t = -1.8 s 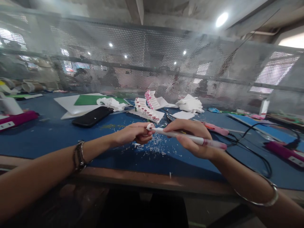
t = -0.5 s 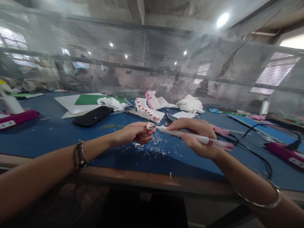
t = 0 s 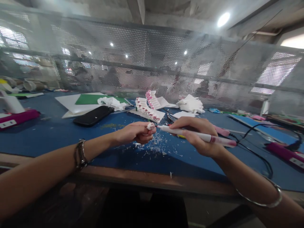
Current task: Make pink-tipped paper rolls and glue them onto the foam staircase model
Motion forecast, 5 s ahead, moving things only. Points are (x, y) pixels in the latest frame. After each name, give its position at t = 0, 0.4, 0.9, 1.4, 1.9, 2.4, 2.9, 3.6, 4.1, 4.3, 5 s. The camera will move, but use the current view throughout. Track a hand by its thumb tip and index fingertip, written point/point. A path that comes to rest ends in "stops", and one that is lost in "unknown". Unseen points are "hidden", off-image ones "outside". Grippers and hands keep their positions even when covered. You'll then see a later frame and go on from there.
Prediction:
small pink-tipped white paper roll: (151, 126) (151, 127) (151, 128) (152, 128) (152, 130) (153, 135) (152, 132) (152, 132) (152, 130) (151, 126) (149, 124)
left hand: (152, 135)/(148, 134) (151, 135)/(148, 134) (152, 135)/(148, 135) (151, 137)/(148, 136) (151, 139)/(149, 138) (153, 141)/(151, 141) (156, 133)/(150, 139) (158, 133)/(151, 138) (159, 131)/(152, 136) (157, 127)/(150, 133) (155, 128)/(149, 132)

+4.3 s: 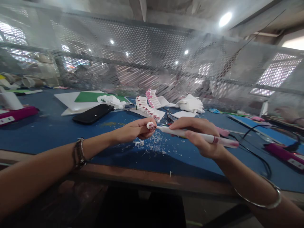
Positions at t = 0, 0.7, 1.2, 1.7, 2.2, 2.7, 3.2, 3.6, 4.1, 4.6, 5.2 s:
white marker pen with pink cap: (196, 136) (192, 137) (196, 137) (193, 138) (196, 133) (194, 132) (193, 133) (192, 131) (191, 133) (192, 132) (193, 131)
left hand: (158, 126)/(150, 132) (155, 127)/(148, 131) (155, 129)/(148, 132) (151, 134)/(149, 133) (154, 130)/(147, 133) (154, 134)/(146, 134) (155, 134)/(145, 135) (151, 135)/(145, 135) (150, 136)/(145, 136) (149, 136)/(145, 136) (152, 135)/(145, 135)

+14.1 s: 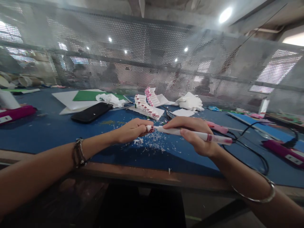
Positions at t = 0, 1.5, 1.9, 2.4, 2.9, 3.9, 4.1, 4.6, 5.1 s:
small pink-tipped white paper roll: (150, 129) (149, 123) (150, 123) (150, 123) (150, 123) (152, 126) stops
left hand: (147, 129)/(143, 134) (154, 127)/(139, 130) (155, 127)/(140, 130) (154, 128)/(141, 130) (151, 129)/(143, 130) (150, 133)/(145, 131) (150, 133)/(145, 133) (149, 130)/(144, 132) (154, 127)/(147, 132)
right hand: (179, 131)/(163, 132) (181, 128)/(166, 130) (181, 129)/(166, 131) (180, 129)/(165, 131) (180, 129)/(165, 129) (180, 127)/(166, 128) (181, 126)/(166, 128) (180, 125)/(166, 126) (181, 128)/(166, 130)

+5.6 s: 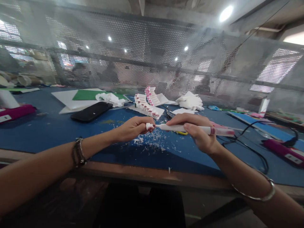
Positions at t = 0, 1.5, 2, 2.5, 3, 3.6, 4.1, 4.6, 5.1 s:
white marker pen with pink cap: (194, 129) (194, 133) (193, 135) (190, 139) (189, 145) (188, 145) (188, 145) (191, 146) (204, 128)
right hand: (181, 126)/(166, 129) (181, 129)/(166, 131) (181, 131)/(166, 133) (177, 135)/(162, 134) (168, 135)/(159, 132) (166, 135)/(160, 132) (166, 135)/(160, 134) (166, 136)/(160, 134) (179, 120)/(176, 116)

